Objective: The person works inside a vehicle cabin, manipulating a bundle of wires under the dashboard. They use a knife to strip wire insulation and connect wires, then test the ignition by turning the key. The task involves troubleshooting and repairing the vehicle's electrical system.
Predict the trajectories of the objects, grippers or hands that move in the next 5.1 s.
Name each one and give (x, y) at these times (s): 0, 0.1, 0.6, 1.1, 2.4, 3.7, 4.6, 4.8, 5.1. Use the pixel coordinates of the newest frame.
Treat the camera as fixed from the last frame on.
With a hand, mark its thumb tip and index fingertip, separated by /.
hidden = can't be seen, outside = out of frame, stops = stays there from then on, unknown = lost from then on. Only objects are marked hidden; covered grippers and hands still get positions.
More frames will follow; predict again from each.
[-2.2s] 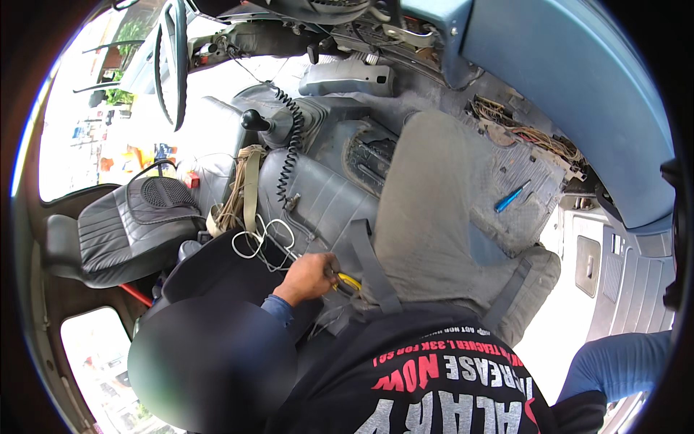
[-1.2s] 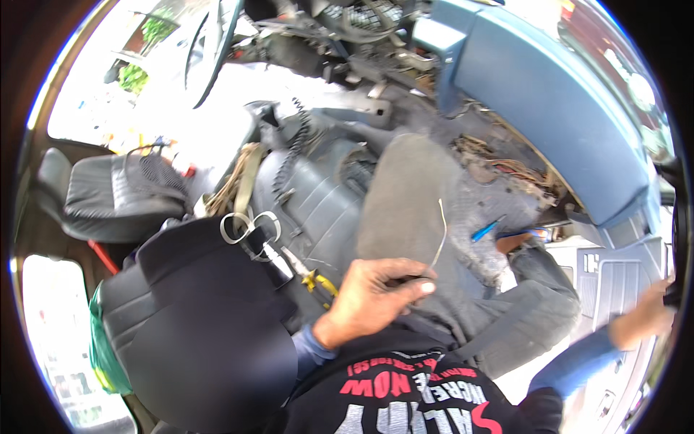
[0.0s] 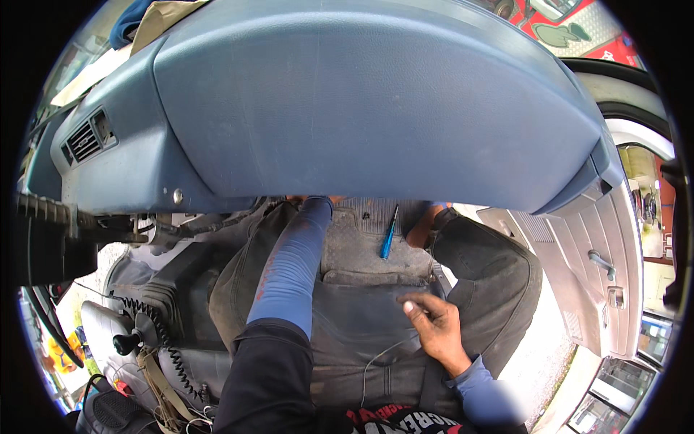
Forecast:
thin grey wire: (377, 356) (375, 360) (392, 367) (387, 355) (372, 352) (371, 350) (370, 420) (379, 397) (374, 410)
multicolored wiring harness with bracket: (360, 189) (360, 191) (389, 234) (381, 231) (363, 235) (362, 231) (354, 232) stops
knife-tipped tester with coiled cord: (204, 395) (204, 395) (204, 395) (204, 395) (204, 395) (204, 395) (224, 395) (231, 418) (249, 420)
left hand: (340, 187)/(336, 166) (341, 194)/(338, 172) (342, 277)/(335, 246) (339, 279)/(339, 244) (322, 264)/(330, 240) (363, 264)/(349, 223) (238, 408)/(226, 393) (242, 429)/(228, 412) (264, 433)/(250, 418)
right hand: (407, 303)/(401, 298) (418, 293)/(406, 289) (432, 261)/(428, 244) (410, 242)/(406, 228) (394, 259)/(387, 237) (393, 259)/(388, 235) (452, 254)/(414, 253) (514, 220)/(478, 198) (496, 258)/(475, 241)

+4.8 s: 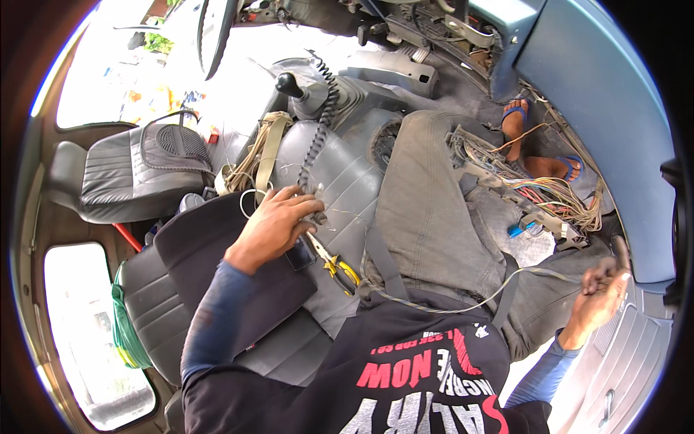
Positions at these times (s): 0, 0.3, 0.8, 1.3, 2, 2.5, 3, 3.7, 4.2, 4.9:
thin grey wire: (434, 310) (434, 311) (465, 267) (482, 261) (373, 230) (376, 219) (427, 242) (484, 270) (362, 232) (364, 232)
knife-tipped tester with coiled cord: (313, 210) (399, 197) (522, 223) (541, 229) (532, 221) (529, 223) (523, 223) (523, 231) (521, 234) (517, 235)
left hand: (311, 226)/(320, 203) (403, 213)/(399, 196) (532, 218)/(514, 223) (534, 188)/(534, 196) (532, 190)/(528, 194) (526, 193)/(529, 196) (522, 195)/(522, 195) (538, 215)/(531, 197) (537, 217)/(535, 202) (532, 218)/(531, 202)
right hand: (629, 270)/(619, 240) (605, 281)/(600, 261) (510, 237)/(523, 225) (531, 239)/(539, 228) (528, 231)/(533, 222) (523, 234)/(529, 224) (517, 228)/(525, 221) (563, 254)/(561, 237) (552, 208)/(554, 201) (544, 214)/(548, 208)

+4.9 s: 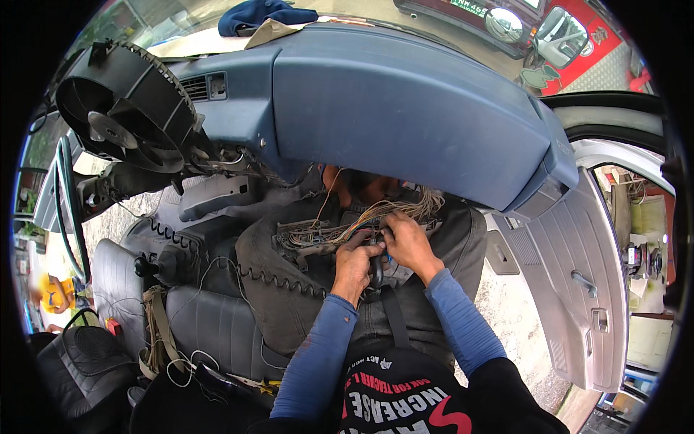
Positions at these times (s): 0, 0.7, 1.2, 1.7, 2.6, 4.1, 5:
thin grey wire: (264, 353) (263, 354) (258, 354) (260, 353) (261, 357) (278, 374) (266, 357)
left hand: (379, 245)/(372, 231) (380, 244)/(371, 230) (378, 247)/(359, 238) (367, 236)/(370, 240) (360, 236)/(363, 236) (386, 247)/(374, 239) (382, 249)/(368, 241)
right hand: (386, 233)/(386, 226) (394, 224)/(397, 220) (380, 273)/(388, 262) (387, 276)/(392, 267) (382, 272)/(383, 259) (396, 240)/(397, 235) (387, 243)/(378, 233)

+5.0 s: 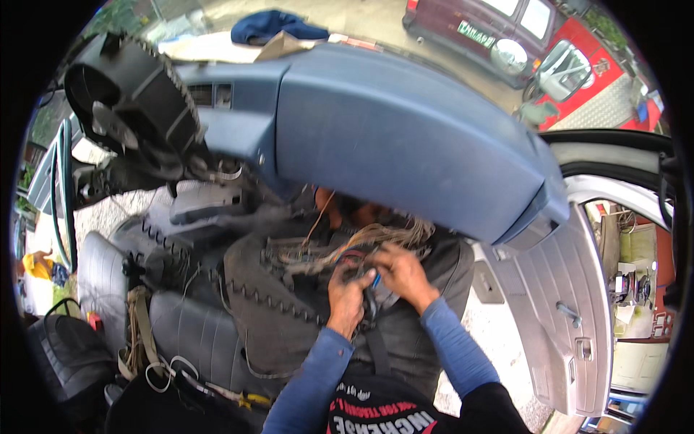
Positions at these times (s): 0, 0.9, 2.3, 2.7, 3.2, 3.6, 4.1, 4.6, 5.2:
thin grey wire: (249, 367) (247, 343) (253, 354) (251, 354) (298, 356) (341, 354) (338, 350) (315, 368) (314, 369)
knife-tipped tester with coiled cord: (370, 301) (370, 301) (374, 300) (374, 300) (372, 301) (332, 312) (362, 298) (361, 302) (362, 309)
left hand: (375, 272)/(362, 263) (375, 271)/(362, 264) (377, 270)/(366, 264) (376, 270)/(365, 264) (378, 273)/(369, 267) (343, 288)/(342, 279) (354, 279)/(347, 269) (342, 251)/(337, 244) (346, 256)/(343, 243)
right hand: (381, 267)/(374, 256) (382, 268)/(374, 257) (384, 266)/(378, 258) (382, 266)/(377, 257) (394, 267)/(395, 260) (381, 306)/(367, 305) (362, 318)/(365, 306) (365, 320)/(367, 310) (364, 325)/(367, 314)

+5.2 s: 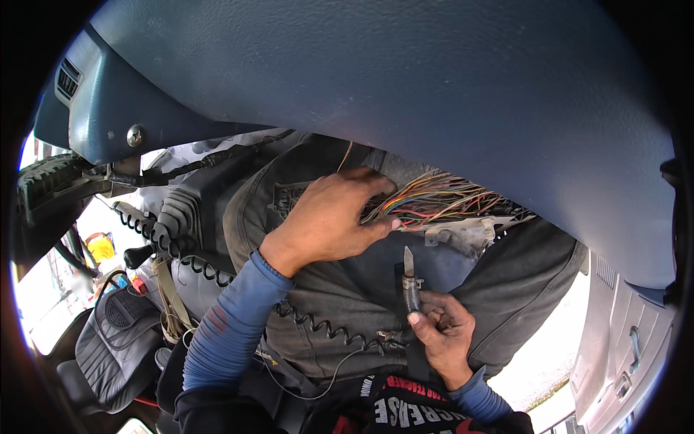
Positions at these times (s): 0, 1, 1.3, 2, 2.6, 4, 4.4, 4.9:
multicolored wiring harness with bracket: (410, 204) (424, 191) (413, 192) (416, 197) (410, 192) (416, 196) (420, 195) (420, 191)
left hand: (390, 213)/(387, 187) (395, 217)/(384, 179) (386, 194)/(381, 170) (382, 217)/(385, 176) (377, 199)/(388, 168) (390, 226)/(387, 211) (394, 227)/(388, 212) (399, 213)/(392, 199)

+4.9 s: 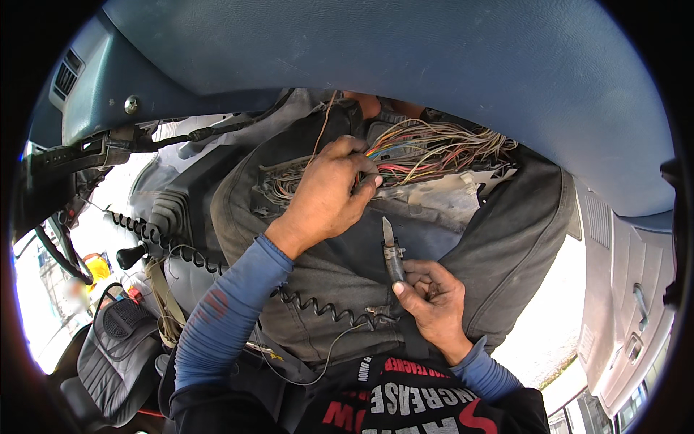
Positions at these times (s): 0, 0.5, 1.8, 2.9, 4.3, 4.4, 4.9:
thin grey wire: (327, 360) (327, 361) (334, 351) (337, 347) (352, 331) (359, 325) (357, 325)
knife-tipped tester with coiled cord: (393, 256) (391, 257) (392, 229) (387, 219) (399, 222) (397, 223) (390, 222)
left hand: (377, 184)/(369, 171) (366, 187)/(374, 180) (365, 191)/(367, 182) (373, 183)/(382, 187) (405, 212)/(388, 178) (402, 211)/(386, 177) (396, 209)/(381, 173)
right hand: (393, 286)/(398, 268) (394, 286)/(397, 267) (385, 257)/(402, 229) (383, 244)/(396, 225) (458, 230)/(437, 205) (467, 220)/(452, 199) (415, 189)/(418, 172)

